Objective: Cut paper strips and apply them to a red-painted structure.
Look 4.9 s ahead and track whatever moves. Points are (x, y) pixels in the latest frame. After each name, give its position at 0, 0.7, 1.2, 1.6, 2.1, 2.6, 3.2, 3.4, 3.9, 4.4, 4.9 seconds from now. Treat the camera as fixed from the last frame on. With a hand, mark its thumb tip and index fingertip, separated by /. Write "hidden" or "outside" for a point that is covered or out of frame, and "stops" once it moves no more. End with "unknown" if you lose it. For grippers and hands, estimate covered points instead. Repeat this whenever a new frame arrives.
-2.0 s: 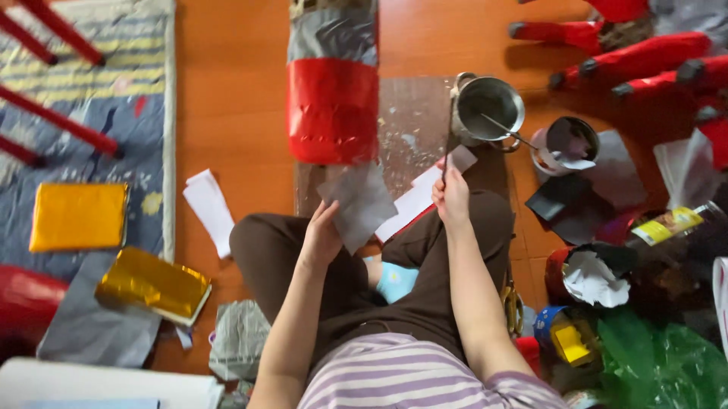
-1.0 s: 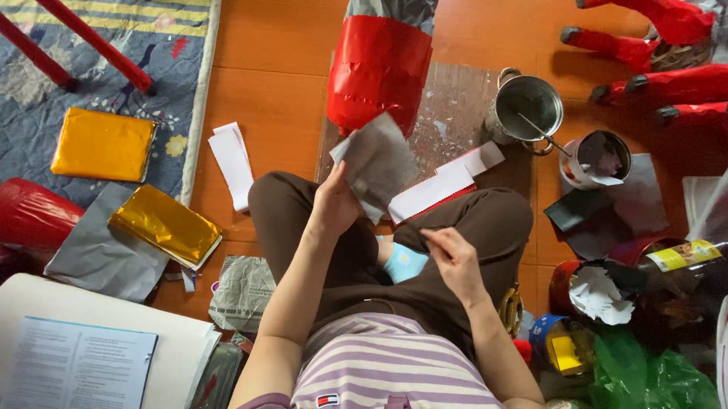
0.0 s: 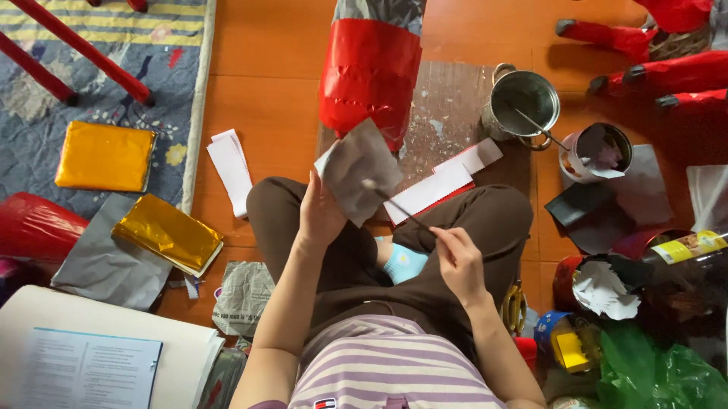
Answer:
grey paper sheet: (359, 170) (369, 190) (351, 181) (331, 187) (366, 189) (311, 127) outside outside outside outside outside
thin glue applicator stick: (403, 211) (406, 206) (435, 200) (510, 134) (513, 141) stops
bamboo horse frame partly covered in red paper: (377, 28) (377, 28) (377, 28) (377, 28) (377, 28) (377, 28) (412, 49) (406, 47) (392, 56) (390, 65) (389, 64)
left hand: (309, 168)/(338, 149) (310, 179)/(350, 164) (279, 179)/(327, 151) (258, 197)/(301, 165) (312, 174)/(354, 161) (315, 182)/(363, 176) (309, 162)/(333, 148) (285, 63)/(301, 42) outside outside outside
right hand: (438, 237)/(429, 228) (443, 231)/(438, 221) (464, 234)/(458, 224) (522, 164)/(525, 155) (401, 195)/(377, 197) (328, 92)/(328, 96) outside outside outside outside (425, 2)/outside

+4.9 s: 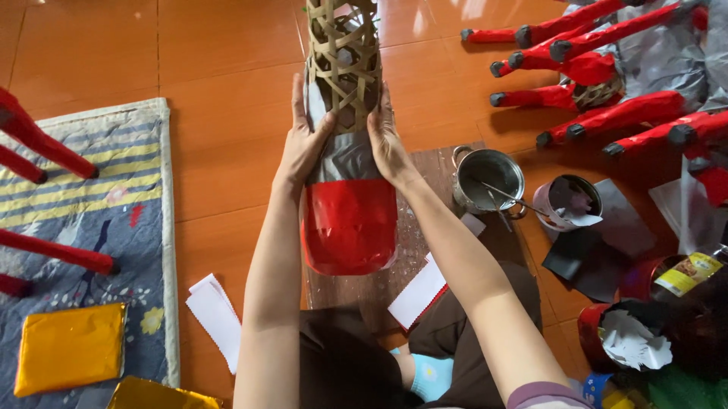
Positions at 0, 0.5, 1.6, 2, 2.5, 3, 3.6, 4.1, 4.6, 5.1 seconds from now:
grey paper sheet: (315, 105) (312, 118) (298, 132) stops
thin glue applicator stick: (499, 209) (499, 209) (499, 209) (499, 209) (499, 209) (499, 209) (499, 209) (477, 184) (456, 189) (454, 188)
bamboo horse frame partly covered in red paper: (348, 168) (348, 167) (322, 174) (322, 174) (341, 168) (327, 183) (322, 180) (307, 184) stops
red and white paper strip: (416, 294) (416, 294) (409, 272) (413, 268) (424, 263) (424, 263) (424, 263) (408, 268) (399, 260) (405, 259)
left hand: (337, 107)/(300, 71) (325, 128)/(299, 101) (390, 294)/(372, 287) (388, 301)/(380, 300) (358, 266)/(346, 262) (344, 258)/(335, 255) (348, 277)/(345, 276) (386, 300)/(374, 290) (372, 283)/(367, 281) (374, 282)/(376, 281)
right hand: (367, 112)/(379, 83) (371, 101)/(367, 93) (392, 297)/(392, 301) (396, 290)/(389, 290) (376, 251)/(384, 224) (358, 251)/(360, 233) (377, 251)/(375, 225) (475, 203)/(475, 197) (450, 223)/(453, 210) (460, 221)/(451, 218)

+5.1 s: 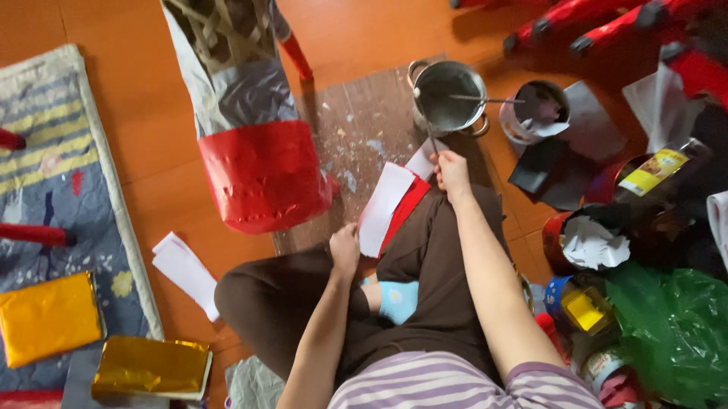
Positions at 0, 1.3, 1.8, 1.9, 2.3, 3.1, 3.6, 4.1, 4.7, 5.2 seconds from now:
thin glue applicator stick: (427, 123) (355, 230) (371, 244) (365, 221) (344, 182) (388, 199) (447, 143) (440, 139) stops
red and white paper strip: (383, 207) (352, 193) (348, 198) (349, 201) (352, 208) (357, 205) (352, 208) (374, 233) (303, 203) (248, 117)
left hand: (356, 231)/(359, 230) (352, 232)/(349, 224) (349, 230)/(347, 229) (350, 231)/(350, 230) (355, 232)/(353, 236) (353, 251)/(363, 238) (356, 254)/(358, 248) (360, 264)/(362, 257) (203, 261)/(204, 263) (161, 185)/(133, 140)
right hand: (443, 156)/(434, 153) (398, 260)/(385, 248) (413, 271)/(401, 261) (405, 250)/(394, 239) (371, 214)/(364, 201) (391, 207)/(388, 195) (462, 148)/(443, 142) (382, 236)/(371, 220) (355, 163)/(348, 163) (298, 116)/(299, 120)

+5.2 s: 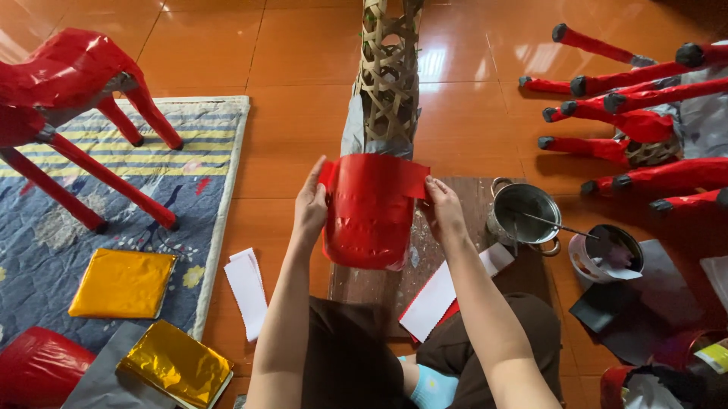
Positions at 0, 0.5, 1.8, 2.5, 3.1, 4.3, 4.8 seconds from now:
thin glue applicator stick: (515, 234) (515, 234) (515, 234) (515, 234) (537, 233) (538, 232) (536, 227)
red and white paper strip: (374, 174) (375, 178) (393, 188) stops
red and white paper strip: (431, 301) (431, 301) (431, 301) (446, 299) (439, 300) (441, 294) (443, 292)
left hand: (322, 189)/(324, 156) (332, 194)/(340, 175) (310, 201)/(321, 188) (425, 316)/(420, 306) (426, 318)/(419, 315) (425, 316)/(424, 305) (423, 310)/(426, 298)
right hand: (427, 175)/(423, 180) (414, 180)/(405, 189) (426, 226)/(425, 208) (456, 298)/(457, 297) (533, 255)/(535, 251) (533, 259)/(520, 257) (530, 256)/(522, 254)

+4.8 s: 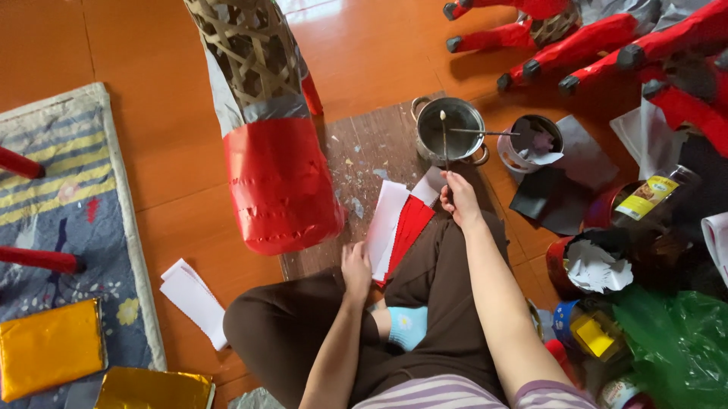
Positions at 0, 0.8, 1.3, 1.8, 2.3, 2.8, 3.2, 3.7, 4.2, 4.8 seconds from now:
thin glue applicator stick: (445, 142) (373, 207) (387, 268) (387, 234) (382, 197) (388, 194) (437, 174) (455, 171) stops
red and white paper strip: (384, 227) (372, 224) (373, 220) (368, 220) (369, 220) (377, 221) (367, 227) (376, 255) (335, 292) (228, 146)
left hand: (366, 255)/(365, 243) (371, 262)/(367, 254) (375, 257)/(374, 255) (368, 253)/(366, 254) (368, 261)/(357, 250) (374, 271)/(379, 254) (371, 267)/(369, 266) (369, 265)/(366, 261) (313, 302)/(305, 295) (174, 161)/(153, 136)
right hand: (449, 171)/(442, 171) (402, 232)/(391, 220) (424, 301)/(413, 288) (421, 268)/(411, 252) (400, 226)/(394, 215) (400, 214)/(392, 201) (439, 182)/(430, 180) (393, 228)/(390, 212) (392, 219)/(380, 213) (303, 115)/(299, 130)

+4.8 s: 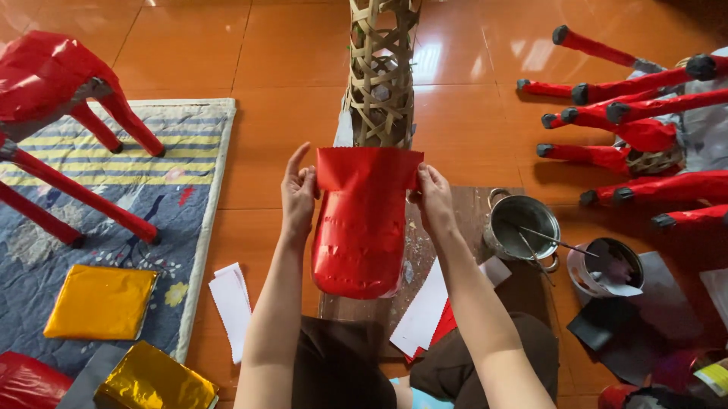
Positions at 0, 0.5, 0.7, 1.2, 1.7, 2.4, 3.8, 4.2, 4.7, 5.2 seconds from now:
thin glue applicator stick: (535, 254) (535, 254) (535, 254) (535, 254) (535, 254) (535, 266) (425, 274) (440, 327) (455, 334) (439, 274)
red and white paper strip: (369, 168) (370, 171) (369, 172) (366, 176) (375, 181) stops
red and white paper strip: (421, 309) (421, 309) (421, 309) (421, 309) (421, 309) (436, 301) (420, 298) (417, 282) (418, 290) (431, 293)
left hand: (313, 167)/(307, 144) (327, 176)/(338, 158) (330, 182)/(345, 165) (328, 177)/(332, 159) (300, 197)/(309, 187) (412, 335)/(398, 320) (412, 335)/(408, 322) (406, 313)/(403, 316) (407, 320)/(406, 322) (412, 345)/(415, 329)
right hand: (421, 163)/(411, 174) (412, 172)/(403, 187) (406, 168)/(392, 182) (404, 181)/(392, 181) (400, 222)/(398, 200) (526, 280)/(524, 275) (449, 307)/(439, 292) (465, 370)/(453, 356) (476, 379)/(467, 360) (447, 312)/(440, 293)

